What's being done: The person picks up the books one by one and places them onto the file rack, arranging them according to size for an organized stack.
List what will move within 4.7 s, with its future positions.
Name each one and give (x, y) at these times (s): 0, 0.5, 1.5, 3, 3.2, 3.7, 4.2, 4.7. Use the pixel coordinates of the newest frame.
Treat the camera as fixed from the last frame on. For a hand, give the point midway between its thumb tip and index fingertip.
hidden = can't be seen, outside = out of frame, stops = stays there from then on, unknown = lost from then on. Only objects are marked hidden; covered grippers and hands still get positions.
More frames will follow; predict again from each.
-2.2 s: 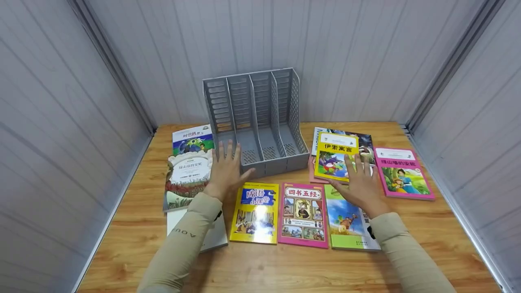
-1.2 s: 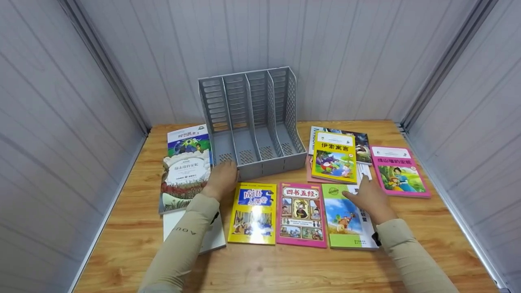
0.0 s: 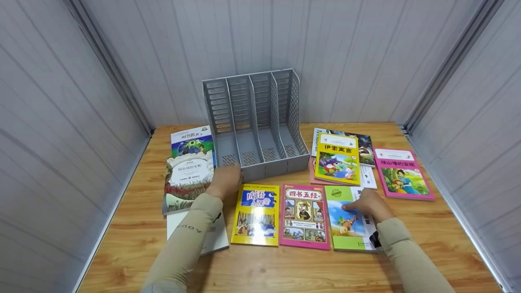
green and white book with a blue sky cover: (352, 217) (353, 217) (351, 210) (315, 180) (309, 180) (302, 182) (297, 181) (279, 167)
left hand: (238, 171) (237, 171) (237, 171) (274, 155) (281, 159) (285, 165) (279, 168) (263, 158)
right hand: (351, 200) (351, 201) (352, 187) (314, 159) (307, 160) (297, 162) (293, 163) (292, 152)

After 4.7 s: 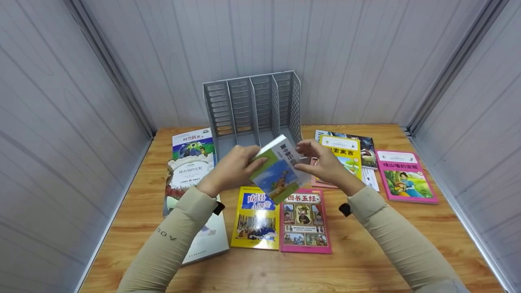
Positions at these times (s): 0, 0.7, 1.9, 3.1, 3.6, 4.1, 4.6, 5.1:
green and white book with a blue sky cover: (279, 170) (240, 145) (223, 135) (220, 139) (220, 141) (222, 140) (219, 136) (219, 136)
left hand: (263, 161) (222, 137) (209, 128) (212, 130) (212, 131) (211, 122) (233, 137) (253, 161)
right hand: (292, 155) (290, 154) (283, 161) (284, 159) (284, 160) (287, 162) (293, 180) (293, 194)

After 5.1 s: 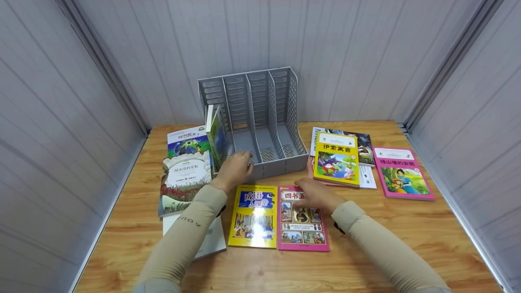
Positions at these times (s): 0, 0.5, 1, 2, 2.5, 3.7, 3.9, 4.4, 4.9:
pink-red book with picture panels (四书五经): (302, 217) (302, 217) (303, 220) (307, 199) (303, 182) (274, 161) (265, 151) (242, 129) (223, 125)
left hand: (249, 159) (252, 168) (252, 167) (254, 167) (271, 150) (260, 144) (249, 134) (222, 119) (205, 118)
right hand: (291, 192) (290, 195) (293, 196) (302, 165) (303, 152) (296, 128) (299, 129) (292, 147) (287, 155)

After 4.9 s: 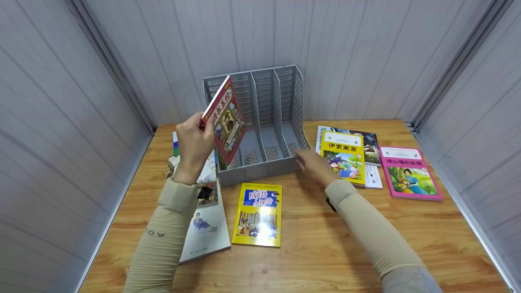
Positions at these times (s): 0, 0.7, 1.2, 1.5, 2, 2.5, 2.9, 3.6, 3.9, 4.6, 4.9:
pink-red book with picture panels (四书五经): (227, 124) (226, 123) (231, 122) (231, 125) (231, 127) (227, 127) (228, 129) (237, 132) stops
yellow book with a blue title panel (成语): (258, 214) (258, 214) (258, 214) (258, 214) (258, 214) (258, 214) (258, 214) (258, 214) (258, 214) (265, 217) (271, 211)
left hand: (209, 116) (213, 120) (221, 124) (221, 130) (221, 131) (216, 126) (215, 125) (251, 159) (254, 166) stops
right hand: (292, 154) (290, 157) (291, 158) (291, 158) (290, 157) (290, 157) (286, 156) (270, 187) (268, 193) (278, 199) (283, 187)

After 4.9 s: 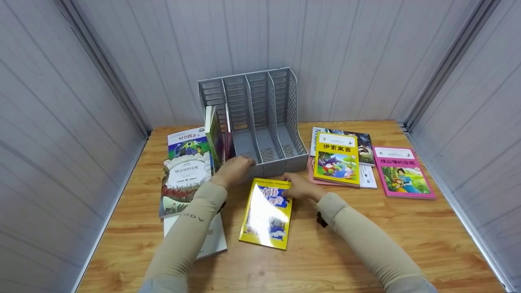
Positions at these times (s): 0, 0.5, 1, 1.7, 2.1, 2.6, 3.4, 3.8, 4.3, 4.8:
yellow book with a blue title panel (成语): (267, 212) (280, 197) (280, 186) (277, 178) (268, 165) (252, 139) (221, 127) (219, 124) (220, 126) (224, 112)
left hand: (250, 166) (256, 161) (272, 160) (268, 163) (253, 154) (235, 133) (204, 120) (200, 120) (204, 121) (218, 121)
right hand: (279, 188) (288, 171) (287, 163) (282, 156) (292, 139) (298, 148) (290, 160) stops

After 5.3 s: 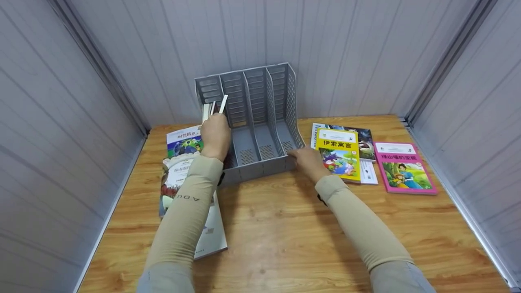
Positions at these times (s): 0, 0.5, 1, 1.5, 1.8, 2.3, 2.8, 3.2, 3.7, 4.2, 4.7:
yellow book with a blue title panel (成语): (222, 112) (221, 117) (222, 116) (222, 138) stops
yellow Aesop's Fables book (伊索寓言): (338, 155) (338, 155) (338, 155) (338, 155) (338, 155) (338, 155) (338, 155) (337, 154) (338, 153) (344, 146) (349, 138)
left hand: (219, 121) (220, 124) (221, 120) (237, 126) (249, 143) (260, 159) (256, 164) (254, 166) (255, 165) stops
right hand: (288, 154) (288, 154) (288, 154) (293, 149) (314, 146) (341, 158) (348, 162) (347, 163) (351, 161) (357, 148) (361, 144)

